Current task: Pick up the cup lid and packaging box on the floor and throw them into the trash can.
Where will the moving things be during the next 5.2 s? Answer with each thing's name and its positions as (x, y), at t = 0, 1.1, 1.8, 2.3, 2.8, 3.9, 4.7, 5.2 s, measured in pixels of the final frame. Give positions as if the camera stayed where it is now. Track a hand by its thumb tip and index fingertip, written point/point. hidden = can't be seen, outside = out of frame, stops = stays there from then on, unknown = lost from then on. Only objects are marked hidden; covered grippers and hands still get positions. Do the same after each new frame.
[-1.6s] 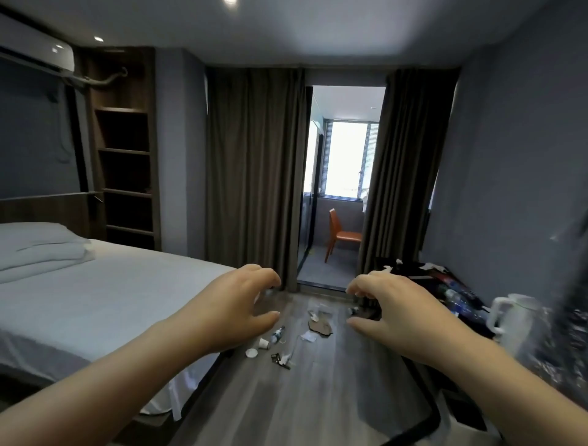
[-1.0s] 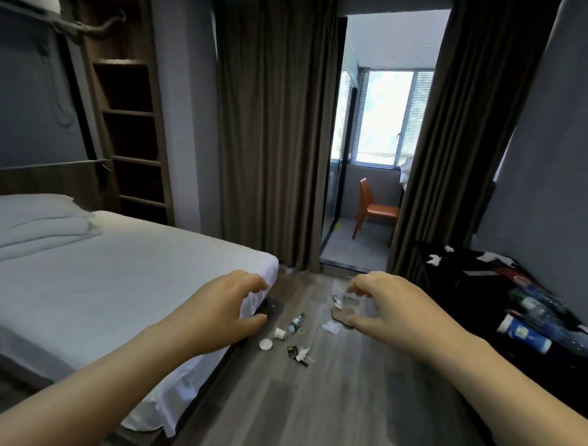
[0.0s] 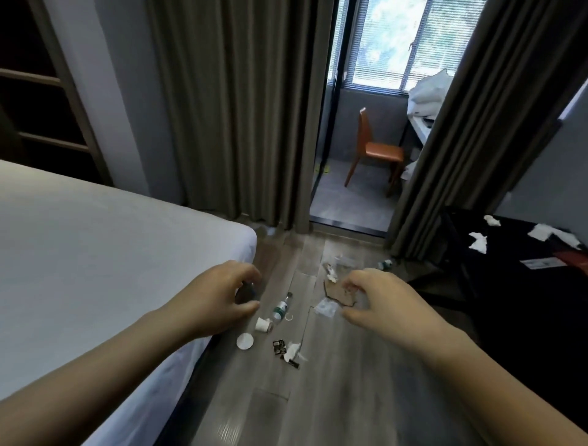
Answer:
white plastic cup lid: (244, 341) (244, 341) (244, 341) (244, 341) (244, 341) (247, 341) (258, 343) (256, 343)
small black wrapper: hidden hidden (217, 339) (217, 339) (217, 339) (239, 339) hidden hidden
left hand: (261, 298)/(265, 280) (259, 262)/(259, 259) (262, 321)/(260, 316) (246, 347)/(243, 344) (227, 346)/(220, 339) (251, 345)/(238, 329) (264, 349)/(254, 335) (261, 351)/(256, 333)
right hand: (340, 306)/(338, 287) (287, 259)/(289, 254) (283, 315)/(282, 311) (268, 341)/(265, 335) (264, 347)/(259, 341) (271, 341)/(269, 333) (285, 364)/(288, 337) (281, 361)/(276, 338)

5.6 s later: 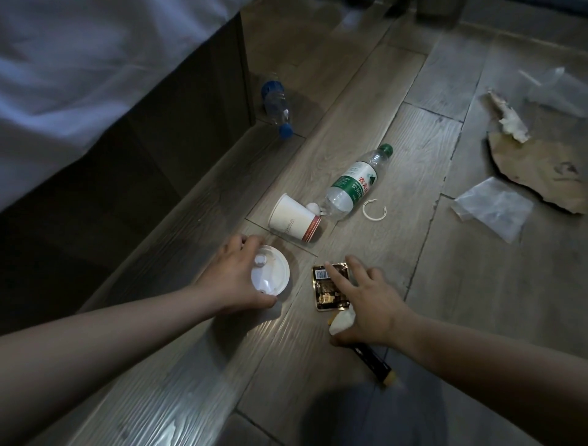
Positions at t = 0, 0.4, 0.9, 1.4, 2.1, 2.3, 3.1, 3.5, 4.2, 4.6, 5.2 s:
white plastic cup lid: (269, 270) (268, 273) (268, 276) (258, 279) (256, 277) (257, 277) (256, 276) (257, 276) (264, 270) (276, 242) hidden
black and gold packaging with crumpled tissue: (335, 296) (342, 305) (357, 300) (353, 303) (353, 280) (353, 282) (358, 280) (363, 287) (385, 279) (406, 254) hidden
left hand: (277, 301)/(267, 244) (275, 303)/(265, 246) (274, 310)/(264, 247) (265, 312)/(255, 249) (264, 307)/(252, 248) (265, 307)/(252, 249) (264, 307)/(250, 246) (265, 309)/(252, 247) (272, 303)/(255, 241) (292, 267)/(269, 207) unknown
right hand: (327, 339)/(327, 257) (343, 315)/(343, 283) (357, 304)/(360, 267) (360, 342)/(361, 333) (345, 305)/(361, 248) (348, 306)/(361, 255) (353, 304)/(365, 263) (359, 311)/(370, 270) (366, 295)/(386, 262) (386, 273)/(405, 252) unknown

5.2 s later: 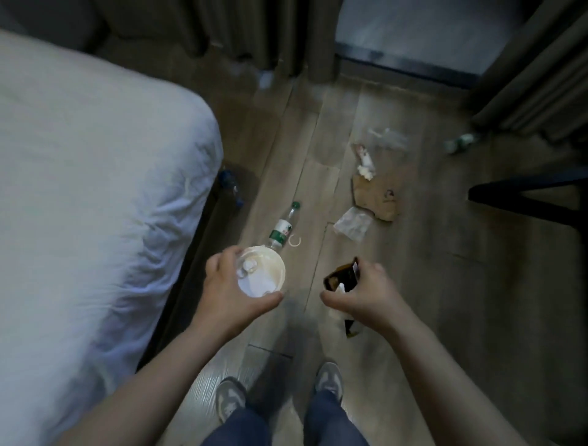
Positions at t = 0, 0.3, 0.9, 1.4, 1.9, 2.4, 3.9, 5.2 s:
white plastic cup lid: (260, 272) (331, 257) hidden hidden hidden hidden hidden hidden
black and gold packaging with crumpled tissue: (342, 281) outside hidden hidden hidden hidden hidden hidden
left hand: (280, 296)/(246, 249) (391, 339)/(308, 192) unknown
right hand: (322, 292)/(342, 278) (573, 391)/outside unknown

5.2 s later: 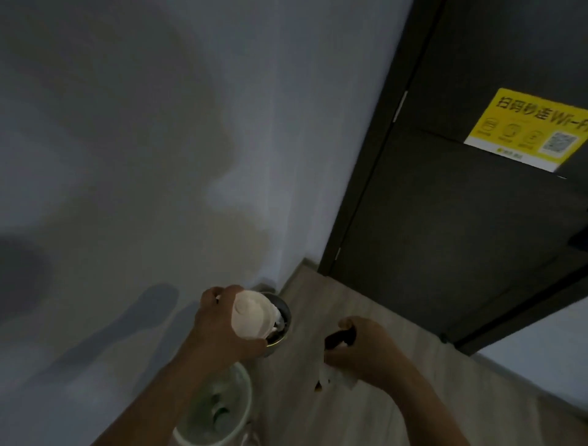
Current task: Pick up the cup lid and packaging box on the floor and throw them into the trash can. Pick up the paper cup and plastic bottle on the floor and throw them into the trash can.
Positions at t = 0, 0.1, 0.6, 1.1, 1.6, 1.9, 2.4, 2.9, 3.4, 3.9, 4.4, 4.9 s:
white plastic cup lid: (253, 315) (253, 297) (262, 294) (266, 315) (265, 317) (265, 317) (265, 317) hidden hidden hidden hidden hidden
black and gold packaging with crumpled tissue: (337, 344) (328, 316) (311, 288) (303, 310) (276, 311) (261, 303) (256, 290) hidden hidden hidden hidden hidden
left hand: (263, 348)/(246, 289) (262, 318)/(247, 275) (271, 302)/(256, 279) (279, 319)/(258, 305) (254, 327)/(248, 332) (246, 331)/(243, 331) (244, 303)/(239, 307) (212, 214)/(198, 195) unknown
right hand: (323, 349)/(335, 323) (316, 318)/(328, 298) (302, 289)/(311, 278) (299, 312)/(305, 304) (272, 313)/(276, 311) (254, 307)/(264, 295) (268, 299)/(268, 294) (237, 189)/(223, 172) unknown

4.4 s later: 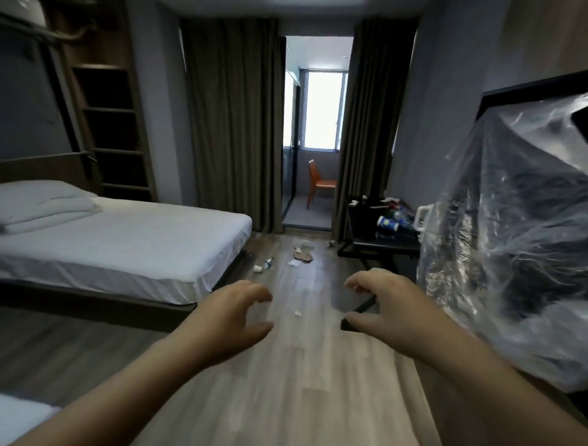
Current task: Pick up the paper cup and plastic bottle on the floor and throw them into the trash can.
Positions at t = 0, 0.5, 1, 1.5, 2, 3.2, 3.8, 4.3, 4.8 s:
left hand: (280, 322)/(281, 295) (268, 249)/(268, 239) (252, 227)/(252, 222) (264, 222)/(264, 220) (268, 220)/(269, 218) (283, 232)/(284, 233) (287, 277)/(289, 278) (297, 296)/(302, 295) (294, 298)/(298, 297)
right hand: (342, 312)/(339, 282) (306, 242)/(305, 232) (284, 226)/(286, 222) (292, 225)/(293, 224) (295, 227)/(297, 227) (300, 244)/(303, 246) (296, 293)/(301, 296) (295, 303)/(302, 304) (297, 309)/(300, 309)

